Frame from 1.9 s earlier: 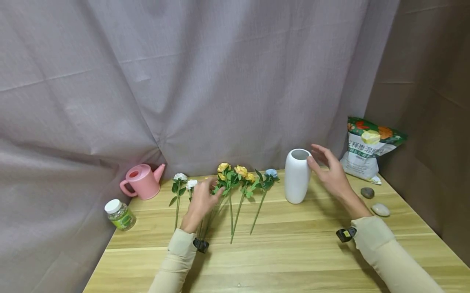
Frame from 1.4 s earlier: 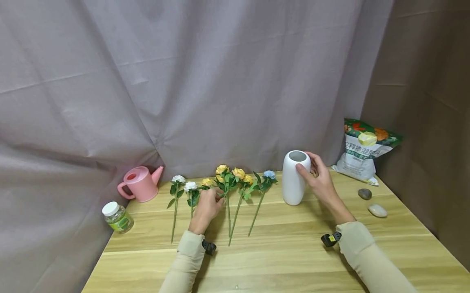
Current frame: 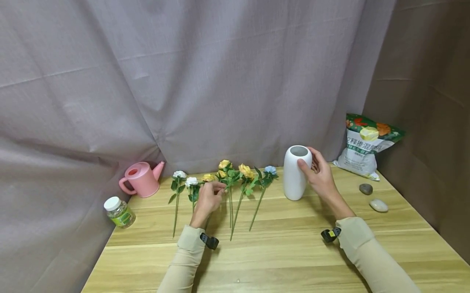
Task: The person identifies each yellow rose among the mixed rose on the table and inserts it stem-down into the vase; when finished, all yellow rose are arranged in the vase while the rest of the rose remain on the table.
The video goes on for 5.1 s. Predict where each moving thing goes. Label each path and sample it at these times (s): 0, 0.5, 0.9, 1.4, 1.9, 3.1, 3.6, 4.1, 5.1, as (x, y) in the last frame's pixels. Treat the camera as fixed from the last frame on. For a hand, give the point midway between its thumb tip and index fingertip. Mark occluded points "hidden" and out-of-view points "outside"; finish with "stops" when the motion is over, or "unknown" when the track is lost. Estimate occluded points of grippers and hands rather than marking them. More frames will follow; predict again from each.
yellow rose: (231, 185) (232, 188) (234, 189) (233, 182) (234, 165) (296, 119) (305, 135) (306, 147) (301, 144)
left hand: (233, 187) (237, 191) (238, 190) (236, 180) (240, 166) (301, 126) (305, 142) (306, 148) (246, 182)

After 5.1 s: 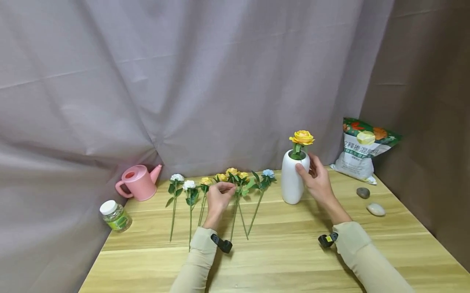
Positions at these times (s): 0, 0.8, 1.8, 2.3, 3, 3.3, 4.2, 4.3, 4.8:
yellow rose: (237, 197) (238, 197) (249, 173) (261, 143) (256, 120) (269, 129) (295, 141) stops
left hand: (244, 185) (246, 195) (257, 173) (271, 148) (268, 121) (280, 130) (296, 144) stops

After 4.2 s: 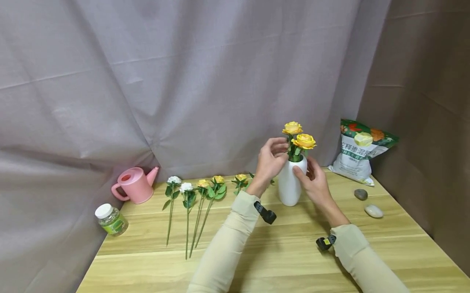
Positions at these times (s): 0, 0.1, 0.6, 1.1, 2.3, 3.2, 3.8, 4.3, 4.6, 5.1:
yellow rose: (239, 189) (239, 189) (239, 189) (239, 189) (238, 201) (241, 183) (247, 139) (247, 122) (259, 126) (271, 139)
left hand: (293, 146) (293, 145) (293, 147) (254, 171) (247, 198) (244, 179) (256, 141) (256, 124) (268, 128) (283, 140)

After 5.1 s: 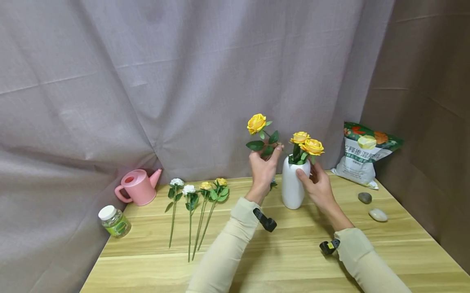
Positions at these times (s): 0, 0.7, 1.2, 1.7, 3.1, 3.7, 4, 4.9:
yellow rose: (275, 144) (291, 150) stops
left hand: (286, 143) (296, 147) (299, 147) (298, 152) (271, 160) (220, 190) (218, 198) (223, 206)

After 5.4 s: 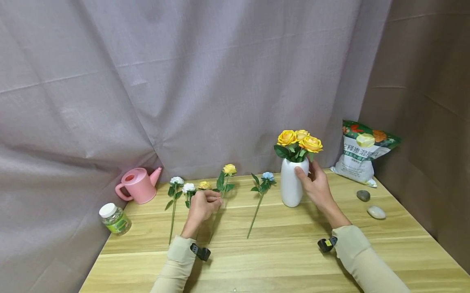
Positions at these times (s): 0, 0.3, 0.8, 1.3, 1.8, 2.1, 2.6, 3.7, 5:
yellow rose: (222, 196) (229, 184) (243, 149) (247, 126) (257, 130) (264, 134) (273, 145) (292, 149) (295, 151)
left hand: (230, 197) (236, 187) (252, 150) (262, 130) (271, 131) (277, 136) (289, 150) (297, 149) (301, 151)

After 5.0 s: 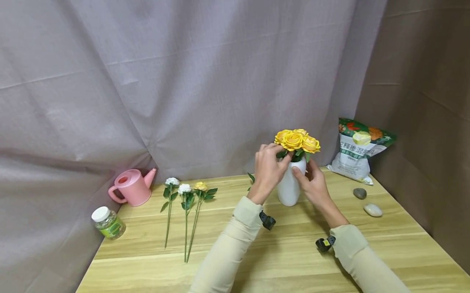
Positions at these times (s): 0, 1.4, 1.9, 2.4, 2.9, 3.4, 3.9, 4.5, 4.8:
yellow rose: (198, 209) (198, 207) (205, 204) (215, 200) (234, 182) (244, 148) (249, 129) (286, 150) (293, 153)
left hand: (298, 150) (207, 200) (212, 195) (223, 188) (239, 168) (246, 138) (253, 127) (291, 146) (298, 155)

